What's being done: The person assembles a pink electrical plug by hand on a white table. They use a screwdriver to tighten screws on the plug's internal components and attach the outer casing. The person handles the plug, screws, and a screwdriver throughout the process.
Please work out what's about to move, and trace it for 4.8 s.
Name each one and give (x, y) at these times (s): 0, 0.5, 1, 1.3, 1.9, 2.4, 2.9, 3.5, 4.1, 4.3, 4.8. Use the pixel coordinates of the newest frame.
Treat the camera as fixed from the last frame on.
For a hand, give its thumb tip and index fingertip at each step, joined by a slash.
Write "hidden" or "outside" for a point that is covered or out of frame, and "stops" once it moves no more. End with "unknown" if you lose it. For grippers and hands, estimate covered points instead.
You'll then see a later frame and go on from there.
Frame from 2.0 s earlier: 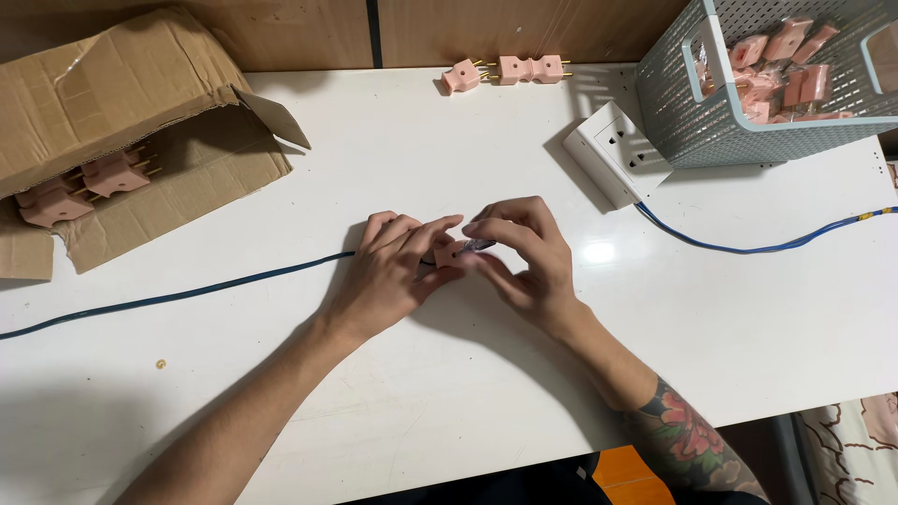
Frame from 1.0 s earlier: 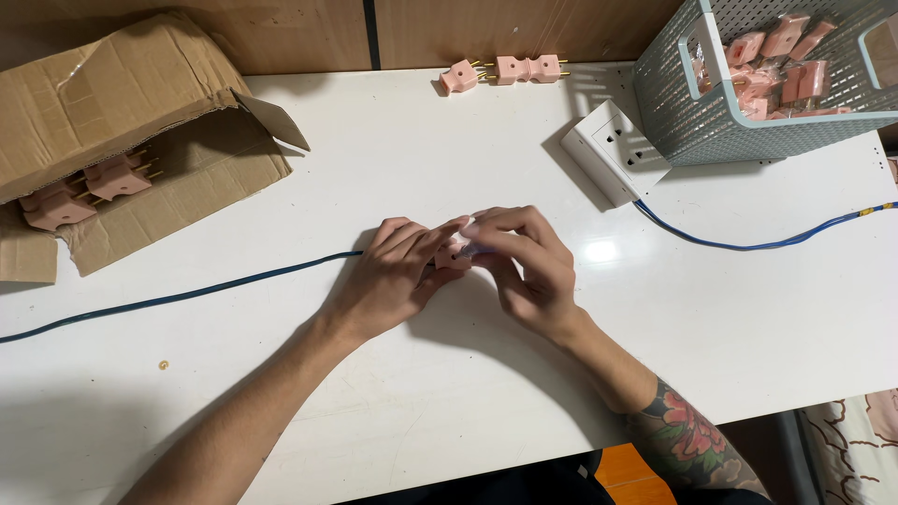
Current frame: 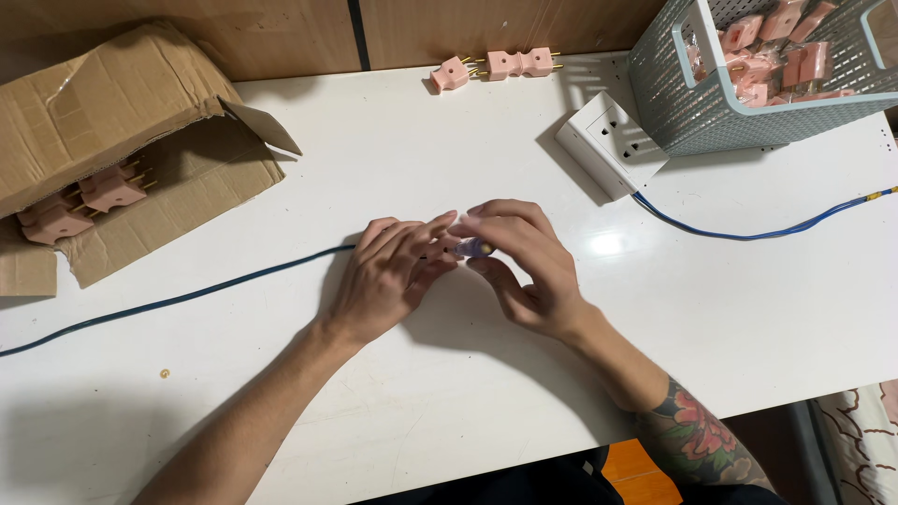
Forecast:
clear-handled screwdriver: (473, 248) (494, 185) (492, 241) (472, 226) (523, 195) (442, 318) (426, 311) (474, 307) (516, 214) (540, 190) (506, 224)
pink plug body with brass pins: (445, 251) (437, 224) (393, 198) (399, 208) (442, 243) (444, 242) (443, 244) (446, 240) (453, 237) (449, 244) (451, 257)
pink plug cover: hidden hidden hidden hidden hidden hidden hidden hidden (480, 230) (515, 208) (512, 204)
small screw: hidden hidden (446, 251) (431, 235) (422, 208) stops
tiny metal nut: hidden (451, 252) (451, 252) (439, 234) (433, 209) stops
dark blue cable: (175, 299) (182, 281) (156, 288) (150, 292) (154, 310) (164, 313) stops
left hand: (454, 262)/(458, 217) (419, 235)/(445, 228) (393, 212)/(381, 192) (394, 216)/(380, 188) (444, 256)/(434, 229) (445, 258)/(439, 229) (449, 266)/(441, 231) (448, 250)/(440, 227) (432, 239)/(439, 218) (439, 243)/(452, 226) (457, 267)/(433, 258)
right hand: (468, 258)/(461, 223) (514, 202)/(518, 162) (514, 231)/(505, 225) (499, 217)/(490, 211) (526, 210)/(531, 186) (443, 342)/(427, 335) (422, 325)/(407, 328) (468, 329)/(458, 323) (508, 221)/(507, 198) (535, 192)/(534, 175) (501, 230)/(500, 199)

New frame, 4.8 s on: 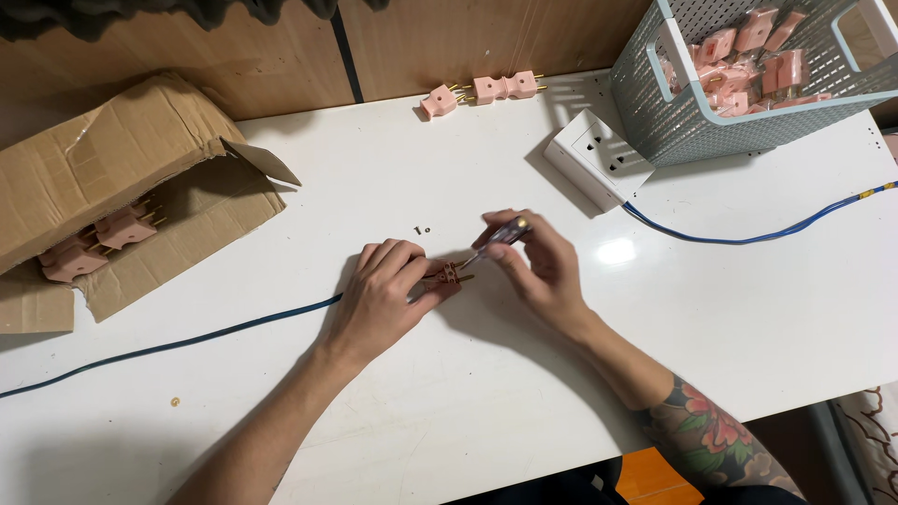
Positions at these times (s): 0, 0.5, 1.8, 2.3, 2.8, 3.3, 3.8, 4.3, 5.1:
clear-handled screwdriver: (495, 241) (487, 250) (476, 267) (473, 265) (472, 265) (477, 262) (504, 238) (494, 248) (478, 267)
left hand: (453, 285)/(429, 278) (458, 290)/(437, 282) (458, 291)/(450, 275) (454, 289)/(448, 272) (456, 289)/(448, 273) (453, 292)/(448, 272) (414, 246)/(400, 228) (457, 294)/(447, 264) (463, 293)/(448, 267)
right hand: (491, 247)/(488, 218) (473, 259)/(471, 228) (474, 270)/(468, 244) (476, 270)/(472, 241) (474, 278)/(473, 238) (482, 275)/(482, 228) (513, 245)/(526, 202) (498, 251)/(511, 217) (481, 276)/(485, 248)

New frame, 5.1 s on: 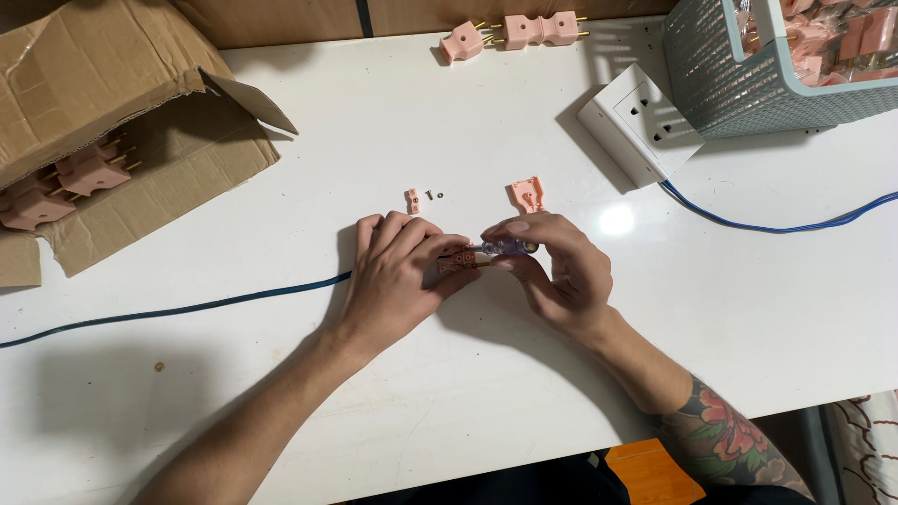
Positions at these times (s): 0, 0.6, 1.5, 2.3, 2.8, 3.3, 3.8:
clear-handled screwdriver: (502, 247) (500, 242) (500, 246) (500, 246) (501, 239) (514, 273) (483, 411)
pink plug body with brass pins: (462, 260) (459, 260) (460, 259) (461, 261) (461, 261) (471, 277) (451, 380)
left hand: (479, 271)/(464, 242) (476, 271)/(464, 245) (475, 275)/(465, 246) (476, 275)/(462, 248) (475, 272)/(456, 251) (489, 291)/(473, 262) (451, 408)/(450, 360)
right hand: (503, 256)/(513, 227) (501, 251)/(517, 214) (511, 251)/(504, 222) (508, 257)/(507, 220) (528, 246)/(519, 207) (543, 283)/(531, 263) (500, 438)/(505, 432)

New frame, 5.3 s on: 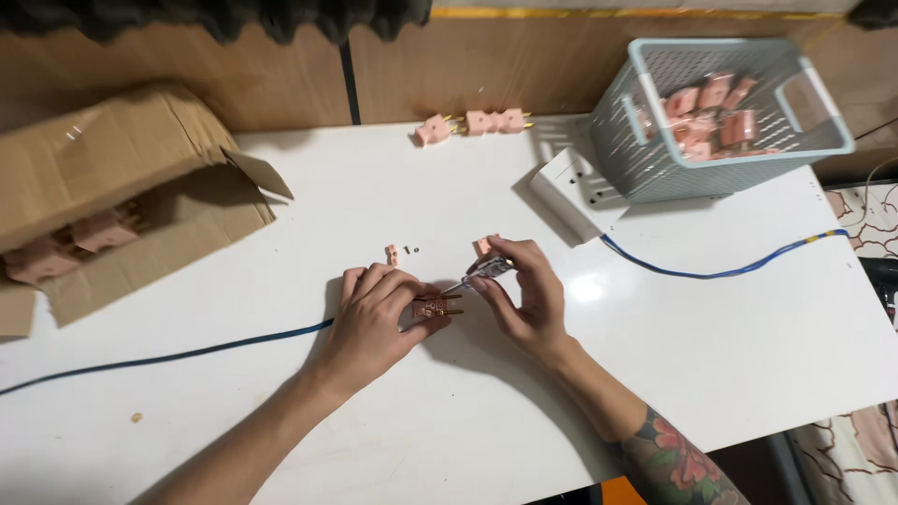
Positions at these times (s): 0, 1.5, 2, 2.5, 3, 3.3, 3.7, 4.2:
clear-handled screwdriver: (478, 275) (513, 290) (506, 294) (501, 294) stops
pink plug body with brass pins: (432, 307) (457, 311) stops
left hand: (447, 318)/(431, 296) (468, 321)/(452, 302) stops
right hand: (480, 276)/(493, 235) (512, 294)/(534, 260) (505, 300)/(528, 266) (505, 306)/(530, 260) (507, 304)/(512, 264) (507, 301)/(515, 262) (504, 301)/(517, 265) (504, 300)/(511, 271)

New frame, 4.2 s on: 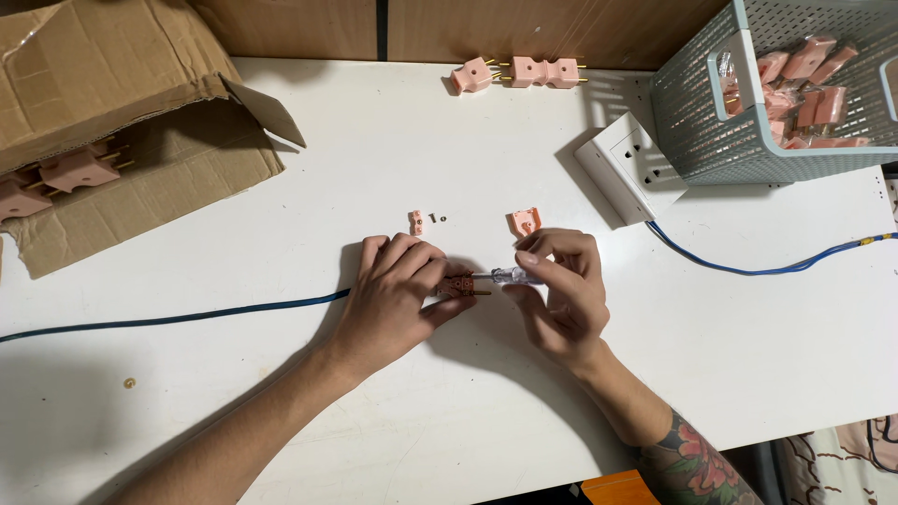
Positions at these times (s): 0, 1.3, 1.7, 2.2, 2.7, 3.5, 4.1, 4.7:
right hand: (513, 281)/(523, 250) (532, 285)/(526, 243) (513, 283)/(528, 243) (515, 277)/(534, 229) (520, 283)/(523, 252) (526, 290)/(516, 271) (530, 295)/(520, 254) (517, 301)/(515, 265)

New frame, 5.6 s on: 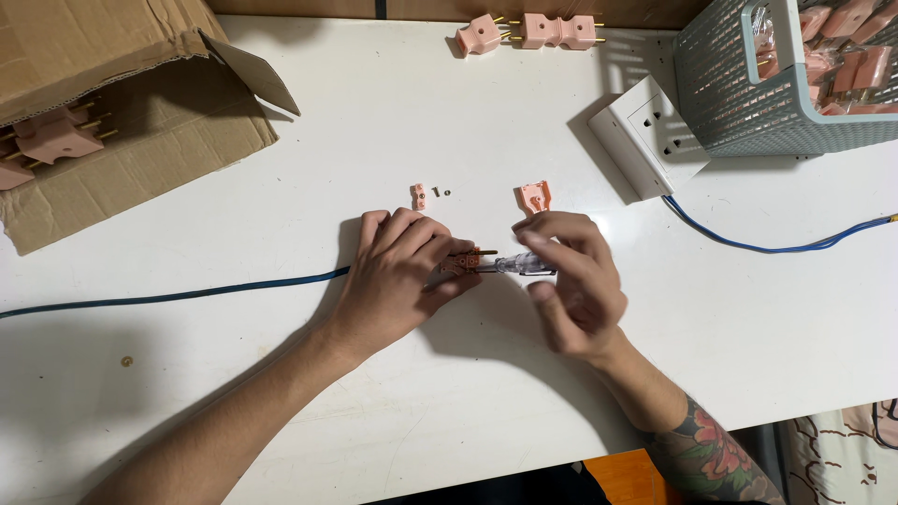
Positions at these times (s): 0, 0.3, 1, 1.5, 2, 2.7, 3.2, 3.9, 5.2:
clear-handled screwdriver: (512, 265) (511, 266) (510, 263) (509, 271) (508, 272) (513, 260) (512, 266) (509, 271) (498, 189)
left hand: (478, 278)/(465, 249) (479, 278)/(463, 250) (479, 279)/(465, 252) (479, 278)/(466, 252) (479, 277)/(464, 252) (477, 279)/(461, 252) (478, 278)/(465, 250) (479, 277)/(465, 251) (486, 280)/(476, 228)
right hand: (539, 285)/(529, 238) (524, 283)/(527, 234) (535, 278)/(524, 242) (522, 288)/(517, 254) (518, 289)/(518, 250) (528, 273)/(529, 234) (530, 275)/(528, 244) (516, 283)/(522, 247) (511, 220)/(514, 189)

